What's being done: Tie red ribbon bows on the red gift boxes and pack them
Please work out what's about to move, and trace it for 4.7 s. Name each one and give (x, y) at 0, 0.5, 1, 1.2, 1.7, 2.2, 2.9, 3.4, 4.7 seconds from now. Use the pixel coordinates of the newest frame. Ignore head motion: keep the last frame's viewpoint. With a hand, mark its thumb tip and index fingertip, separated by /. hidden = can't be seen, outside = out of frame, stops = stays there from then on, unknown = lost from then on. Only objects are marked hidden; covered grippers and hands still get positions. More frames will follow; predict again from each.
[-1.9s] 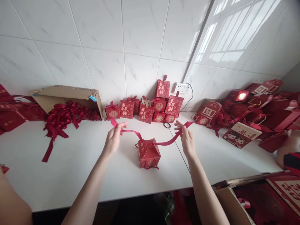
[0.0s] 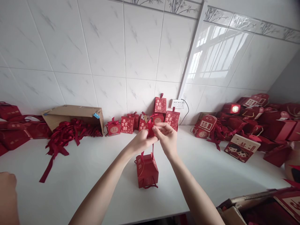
red satin ribbon: (150, 134) (151, 134) (148, 143) (149, 142) (148, 143) (149, 142) (150, 161) (150, 164) (151, 165)
left hand: (157, 139)/(148, 140) (158, 136)/(147, 139) (148, 131)/(147, 141) (150, 134)/(147, 146) (148, 139)/(150, 146) (144, 137)/(153, 140) (120, 154)/(124, 154) (142, 161)/(137, 169) (142, 166)/(137, 172)
right hand: (153, 128)/(154, 126) (151, 130)/(152, 134) (152, 146)/(151, 151) (151, 144)/(150, 138) (151, 142)/(148, 139) (156, 134)/(159, 129) (187, 159)/(191, 155) (160, 160)/(162, 169) (160, 159)/(163, 167)

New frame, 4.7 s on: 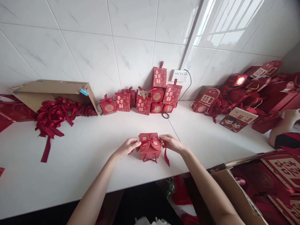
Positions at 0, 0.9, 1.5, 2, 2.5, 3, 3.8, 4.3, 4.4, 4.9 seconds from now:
left hand: (142, 142)/(137, 148) (141, 139)/(135, 146) (141, 144)/(142, 140) (145, 138)/(145, 142) (149, 131)/(148, 132) (148, 140)/(148, 141) (146, 136)/(149, 142) (144, 136)/(147, 141) (143, 136)/(145, 140) (147, 141)/(145, 142)
right hand: (160, 135)/(162, 142) (160, 140)/(160, 142) (149, 135)/(147, 136) (149, 136)/(150, 133) (149, 137)/(153, 135) (153, 137)/(156, 137) (155, 139)/(154, 140) (155, 140)/(153, 142) (158, 139)/(156, 142) (162, 141)/(158, 142)

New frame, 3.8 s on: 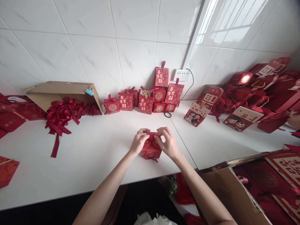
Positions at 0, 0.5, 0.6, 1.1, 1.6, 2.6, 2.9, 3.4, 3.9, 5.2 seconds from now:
left hand: (148, 134)/(151, 139) (147, 134)/(150, 138) (145, 134)/(147, 138) (149, 138)/(148, 139) (146, 143)/(146, 144) (144, 141)/(141, 146) (147, 138)/(144, 144) (146, 138)/(143, 144) (150, 139)/(149, 137) (148, 137)/(145, 135)
right hand: (157, 136)/(156, 137) (157, 138)/(155, 140) (160, 137)/(158, 140) (164, 138)/(160, 140) (158, 137)/(164, 146) (161, 139)/(163, 145) (157, 139)/(162, 146) (160, 139)/(165, 147) (166, 134)/(162, 141) (159, 140)/(163, 143)

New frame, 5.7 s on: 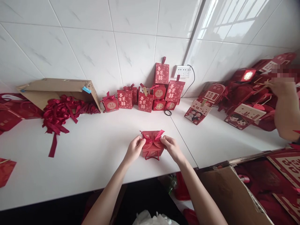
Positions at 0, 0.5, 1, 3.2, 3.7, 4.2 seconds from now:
red gift box with cord handles: (152, 145) (152, 145) (152, 145) (154, 146) (147, 150) hidden
red satin ribbon: (153, 139) (148, 136) (147, 137) (153, 140) (148, 145) hidden
right hand: (160, 137)/(164, 144) (146, 134)/(149, 135) (142, 136)/(145, 134) (165, 138)/(165, 142) (157, 162)/(154, 158) (134, 181)/(132, 174)

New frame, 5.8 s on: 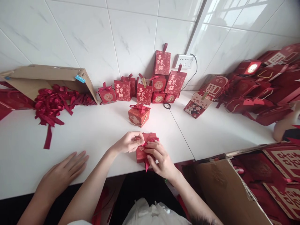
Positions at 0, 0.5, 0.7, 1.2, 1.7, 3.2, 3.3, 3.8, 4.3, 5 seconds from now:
right hand: (149, 156)/(143, 152) (150, 156)/(144, 153) (149, 156)/(143, 152) (149, 156)/(144, 152) (149, 157)/(144, 153) (149, 157)/(144, 153) (149, 157)/(144, 153) (149, 167)/(145, 159) (155, 181)/(149, 179) (153, 163)/(157, 173)

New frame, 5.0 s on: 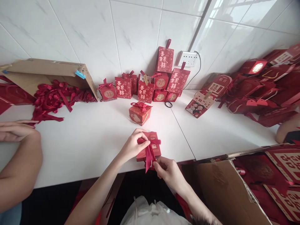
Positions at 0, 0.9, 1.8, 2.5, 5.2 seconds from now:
red gift box with cord handles: (149, 147) (147, 148) (187, 165) outside hidden
red satin ribbon: (150, 148) (149, 146) (188, 170) outside hidden
left hand: (149, 141)/(146, 143) (139, 139)/(132, 148) (189, 188)/(190, 197) (252, 176)/(246, 176) (144, 117)/(128, 102)
right hand: (153, 162)/(158, 172) (158, 138)/(162, 148) (179, 169)/(211, 149) outside (173, 137)/(168, 136)

